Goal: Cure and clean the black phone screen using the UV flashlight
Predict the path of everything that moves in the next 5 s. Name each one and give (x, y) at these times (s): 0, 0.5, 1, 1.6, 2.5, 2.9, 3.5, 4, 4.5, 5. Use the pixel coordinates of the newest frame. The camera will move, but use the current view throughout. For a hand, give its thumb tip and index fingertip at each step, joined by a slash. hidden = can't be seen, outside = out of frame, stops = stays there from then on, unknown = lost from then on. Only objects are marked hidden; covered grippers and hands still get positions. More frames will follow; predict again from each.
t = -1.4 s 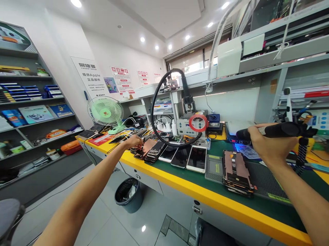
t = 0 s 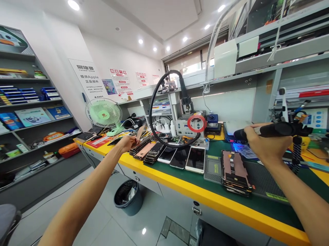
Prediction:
black UV flashlight: (267, 131) (265, 132) (266, 130) (263, 129) (208, 163) (213, 159) (216, 154) (221, 153) (207, 168) (211, 166)
black phone screen with copper backing: hidden (135, 160) (161, 157) (205, 144) (206, 133) (207, 133) (205, 135) (205, 135) (200, 132) (201, 132)
right hand: (250, 128)/(251, 128) (249, 128)/(249, 127) (251, 127)/(252, 127) (248, 124)/(246, 129) (201, 162)/(199, 160) (207, 155)/(204, 151) (210, 153)/(208, 148) (214, 150)/(213, 144) (202, 164)/(198, 161) (203, 161)/(201, 156)

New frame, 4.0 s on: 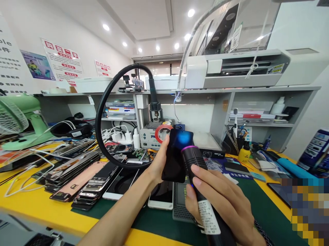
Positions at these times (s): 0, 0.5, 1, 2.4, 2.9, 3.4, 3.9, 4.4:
black UV flashlight: (205, 197) (185, 229) (191, 223) (237, 153) (235, 151) (242, 151) (240, 152) (238, 154)
black phone screen with copper backing: (177, 155) (171, 149) (172, 150) (204, 186) (206, 181) (198, 174) (187, 160) (191, 165)
left hand: (169, 137)/(187, 144) (161, 133)/(184, 143) (163, 133)/(185, 142) (218, 171)/(200, 173) (217, 176)/(201, 171) (218, 160)/(205, 170) (182, 137)/(206, 149) (180, 139)/(210, 152)
right hand: (192, 188)/(194, 182) (175, 216)/(170, 215) (177, 207)/(174, 203) (229, 143)/(230, 139) (230, 141)/(228, 141) (236, 141)/(234, 139) (229, 142)/(229, 140) (226, 143)/(224, 141)

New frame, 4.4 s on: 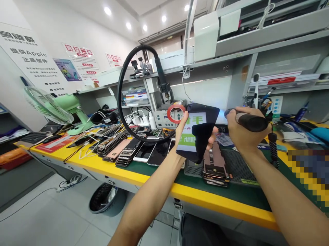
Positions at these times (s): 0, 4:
black UV flashlight: (248, 121) (239, 122)
black phone screen with copper backing: (197, 133) (213, 157)
right hand: (235, 111)/(234, 110) (226, 115)/(228, 113)

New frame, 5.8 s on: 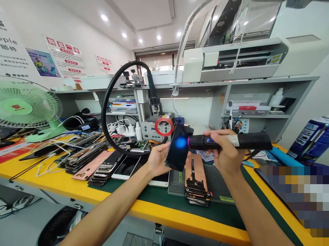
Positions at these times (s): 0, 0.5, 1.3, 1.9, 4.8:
black UV flashlight: (229, 141) (223, 161) (222, 169) (189, 185) hidden
black phone screen with copper backing: (179, 147) (180, 149) (180, 149) (172, 140) (163, 137)
left hand: (171, 143)/(186, 146) (171, 146)/(181, 148) (171, 147)/(179, 150) (163, 139)/(178, 139) (152, 136)/(172, 134)
right hand: (215, 133)/(213, 137) (203, 145)/(204, 143) (200, 152)/(199, 147) (182, 176)/(178, 170) unknown

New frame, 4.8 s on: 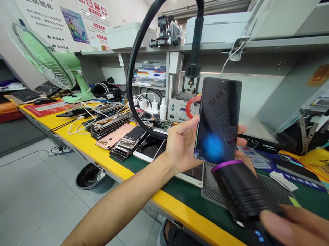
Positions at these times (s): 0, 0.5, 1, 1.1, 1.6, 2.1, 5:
black phone screen with copper backing: (218, 120) (226, 124) (235, 129) (246, 135) (297, 187) (319, 210) (275, 204)
left hand: (200, 116)/(239, 118) (202, 122)/(227, 120) (208, 124)/(237, 128) (215, 128)/(238, 134) (283, 185)/(241, 164) (305, 205)/(254, 172) (134, 224)/(138, 214)

